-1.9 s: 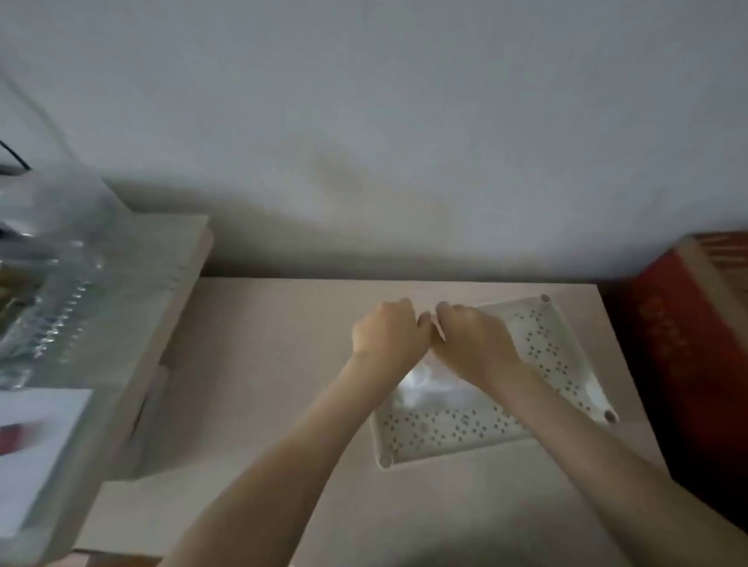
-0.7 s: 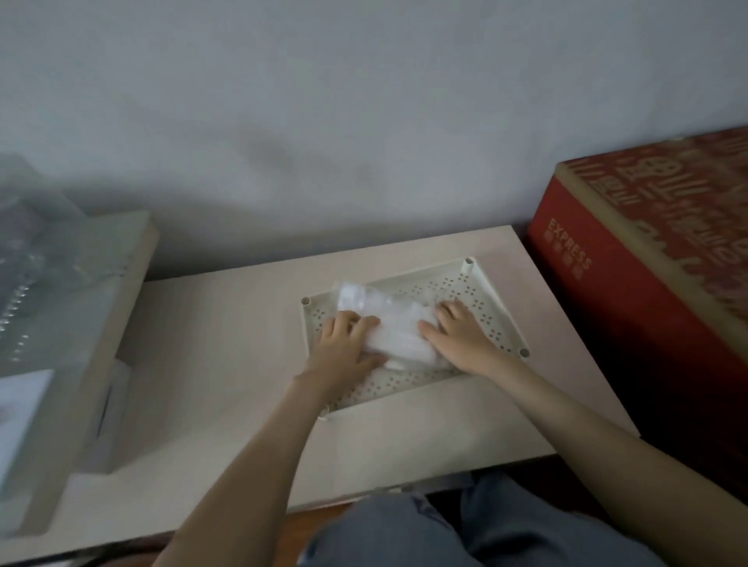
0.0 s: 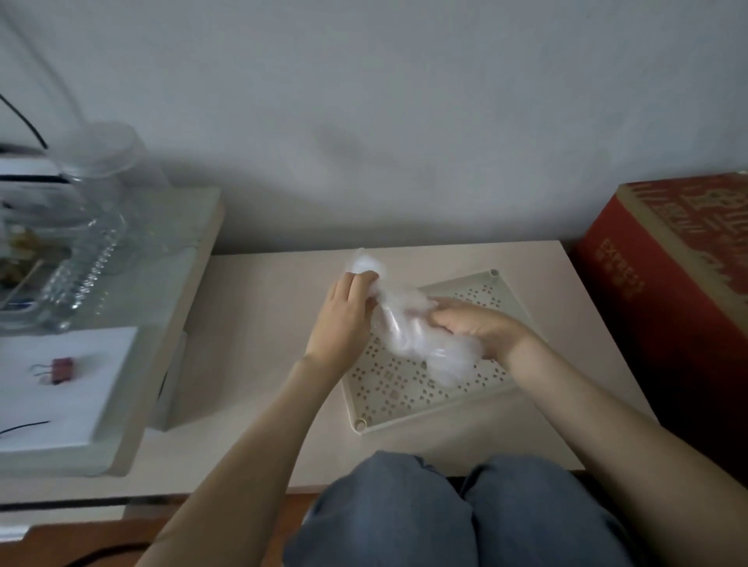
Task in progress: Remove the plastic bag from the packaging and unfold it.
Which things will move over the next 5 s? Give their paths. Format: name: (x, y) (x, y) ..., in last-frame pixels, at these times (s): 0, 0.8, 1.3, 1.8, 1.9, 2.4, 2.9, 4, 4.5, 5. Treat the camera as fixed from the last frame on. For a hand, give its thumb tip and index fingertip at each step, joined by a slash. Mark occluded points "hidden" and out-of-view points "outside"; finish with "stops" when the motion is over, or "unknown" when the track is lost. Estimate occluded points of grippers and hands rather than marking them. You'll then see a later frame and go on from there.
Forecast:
bundle of translucent plastic gloves: (415, 327) (417, 314) (416, 309) (410, 315) (410, 318) (436, 333) (395, 320) stops
clear packaging bag with green print: (392, 316) (308, 316) (294, 310) (287, 306) (286, 301) (366, 285) (391, 275) (288, 285) (289, 285) (296, 294)
white perforated tray: (442, 348) (442, 348) (422, 342) (428, 335) stops
left hand: (369, 299)/(370, 283) (377, 334)/(380, 302) (373, 294)/(383, 289) (318, 312)/(302, 279) (314, 317)/(295, 295) (375, 293)/(373, 293) (380, 270)/(348, 243) (222, 287)/(246, 310) (243, 300)/(261, 323) (268, 316)/(275, 347)
right hand: (413, 320)/(400, 321) (424, 315)/(420, 312) (419, 303)/(412, 304) (415, 311)/(406, 313) (416, 317)/(410, 315) (435, 326)/(424, 264) (413, 261)/(414, 267) (340, 246)/(339, 266) (350, 265)/(343, 269) (341, 264)/(331, 267)

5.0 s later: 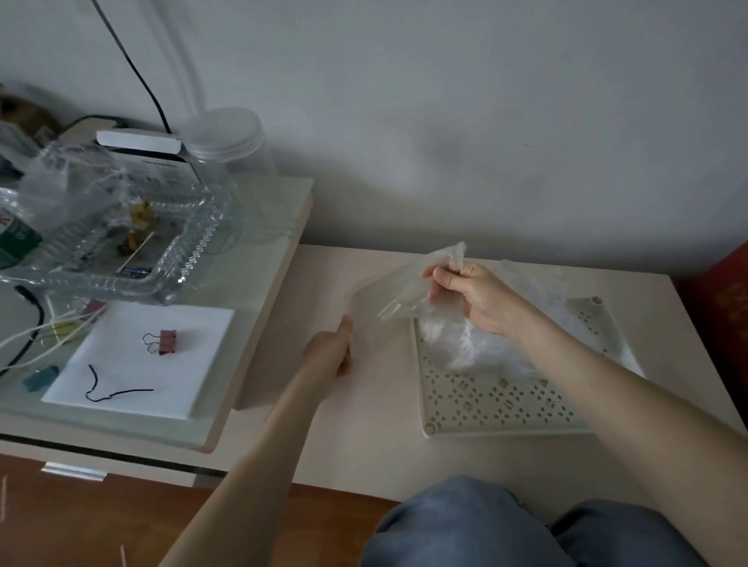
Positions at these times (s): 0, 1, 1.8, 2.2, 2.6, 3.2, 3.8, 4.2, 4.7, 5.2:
bundle of translucent plastic gloves: (477, 337) (507, 319) (544, 359) (532, 319) (505, 326) (418, 329) (449, 331) (459, 352) (471, 354) (457, 353)
clear packaging bag with green print: (392, 302) (314, 337) (353, 329) stops
left hand: (348, 314)/(351, 347) (365, 329)/(346, 311) (411, 304)/(423, 288) (523, 332)/(518, 306) (525, 323)/(525, 321) (424, 284)/(425, 307) (439, 330)/(436, 322) (428, 351)/(439, 342) (465, 328)/(464, 328) (441, 357)/(443, 346)
right hand: (433, 274)/(423, 276) (434, 337)/(441, 298) (497, 323)/(517, 340) (533, 261)/(519, 278) (521, 263)/(509, 280) (438, 301)/(447, 283) (465, 318)/(464, 298) (502, 346)/(524, 329) (468, 338)/(480, 347) (474, 365)/(462, 332)

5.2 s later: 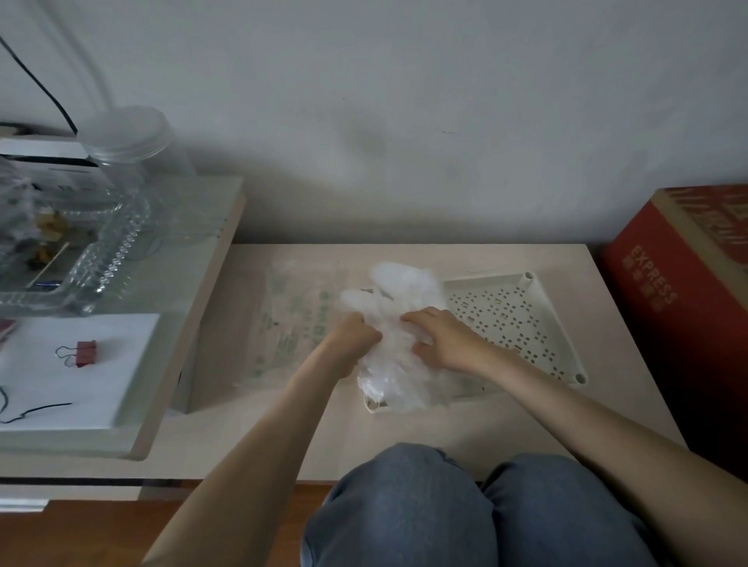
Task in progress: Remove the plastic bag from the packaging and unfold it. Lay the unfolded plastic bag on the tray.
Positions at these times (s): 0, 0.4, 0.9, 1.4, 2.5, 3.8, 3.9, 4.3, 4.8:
bundle of translucent plastic gloves: (396, 334) (413, 337) (411, 329) (435, 325) (427, 307) (318, 322) (318, 321) (316, 311) (301, 325)
left hand: (381, 339)/(384, 329) (380, 338)/(385, 328) (408, 318)/(407, 309) (393, 314)/(397, 317) (412, 310)/(410, 310) (266, 321)/(219, 313) (280, 323)/(233, 292) (338, 314)/(315, 310) (379, 267)/(367, 286)
right hand: (413, 343)/(401, 315) (483, 310)/(476, 289) (401, 338)/(417, 321) (486, 303)/(479, 304) (451, 305)/(442, 308) (334, 309)/(337, 306) (326, 300)/(343, 297) (355, 268)/(383, 240) (369, 294)/(366, 291)

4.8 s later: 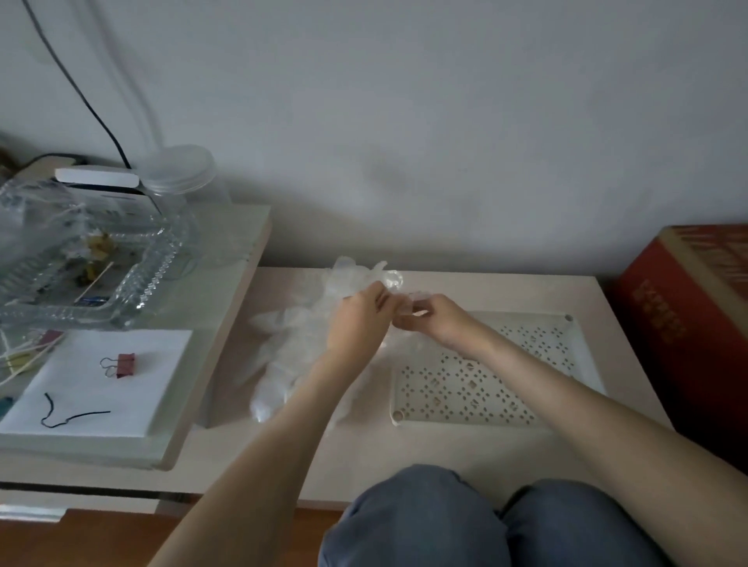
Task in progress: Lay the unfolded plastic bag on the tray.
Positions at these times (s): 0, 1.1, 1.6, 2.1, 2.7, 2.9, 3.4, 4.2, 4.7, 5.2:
clear plastic glove: (403, 318) (496, 368) (522, 365) (534, 387) (521, 373) (521, 362) (518, 350) (506, 348) (501, 352) (484, 350)
left hand: (397, 293)/(386, 311) (449, 345)/(442, 329) (529, 367)/(497, 290) (487, 342)/(492, 347) (500, 355)/(490, 367) (476, 366)/(477, 372) (476, 332)/(474, 342) (469, 355)/(468, 361) (459, 361)/(464, 362) (425, 358)/(426, 368)
right hand: (387, 319)/(385, 315) (533, 343)/(538, 350) (535, 334)/(524, 330) (546, 313)/(535, 326) (543, 337)/(541, 354) (544, 338)/(539, 348) (555, 323)/(541, 327) (546, 334)/(524, 341) (523, 359)/(517, 355) (547, 352)/(540, 354)

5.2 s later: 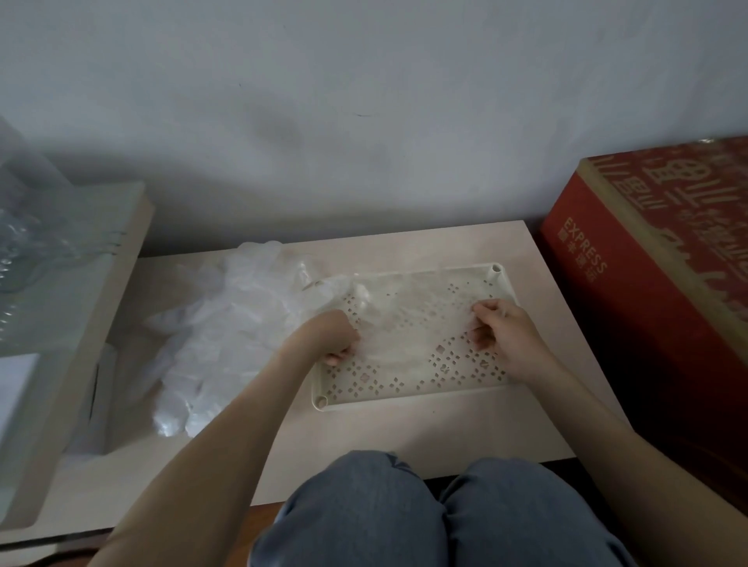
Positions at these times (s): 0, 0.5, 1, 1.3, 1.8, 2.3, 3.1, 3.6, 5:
clear plastic glove: (411, 316) (420, 319) (403, 325) (416, 328) (416, 329) (418, 327) (430, 330) stops
left hand: (351, 333)/(350, 345) (366, 332)/(361, 338) (367, 308)/(367, 297) (403, 331)/(408, 291) (408, 366)/(401, 311) (410, 365)/(401, 314) (411, 361)/(398, 310) (412, 369)/(398, 313) (420, 362)/(409, 308)
right hand: (475, 307)/(468, 311) (484, 317)/(489, 311) (432, 326)/(448, 274) (425, 320)/(422, 286) (427, 353)/(427, 307) (432, 357)/(429, 292) (468, 360)/(479, 366) (504, 354)/(502, 344) (468, 348)/(474, 341)

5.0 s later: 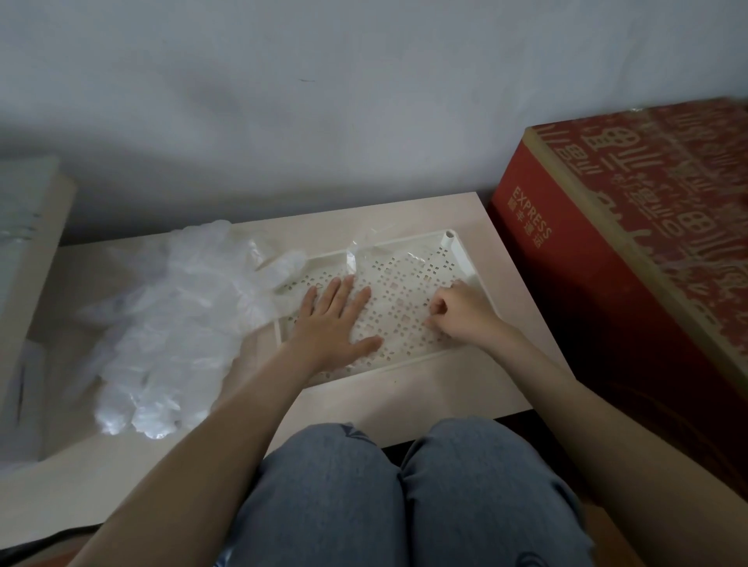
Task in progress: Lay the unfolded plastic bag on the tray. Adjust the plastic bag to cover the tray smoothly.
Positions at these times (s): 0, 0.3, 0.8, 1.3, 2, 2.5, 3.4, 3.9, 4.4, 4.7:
clear plastic glove: (392, 302) (394, 302) (387, 305) (383, 307) (377, 312) stops
clear plastic glove: hidden hidden hidden hidden (269, 288) (214, 244) (400, 238) (436, 240) (463, 241) (369, 256)
clear plastic glove: hidden hidden hidden hidden hidden (233, 277) (354, 304) (383, 302) (322, 266) (242, 284)
left hand: (380, 335)/(367, 282) (383, 337)/(366, 283) (374, 343)/(357, 286) (377, 343)/(361, 285) (223, 304)/(235, 307) (176, 221)/(200, 243) (324, 272)/(327, 255) (360, 311)/(358, 273) (280, 271)/(266, 283) (175, 305)/(144, 302)
right hand: (426, 318)/(432, 311) (474, 300)/(459, 284) (346, 299)/(343, 266) (375, 279)/(375, 252) (298, 300)/(291, 290) (250, 259)/(269, 198) (396, 195)/(385, 210) unknown

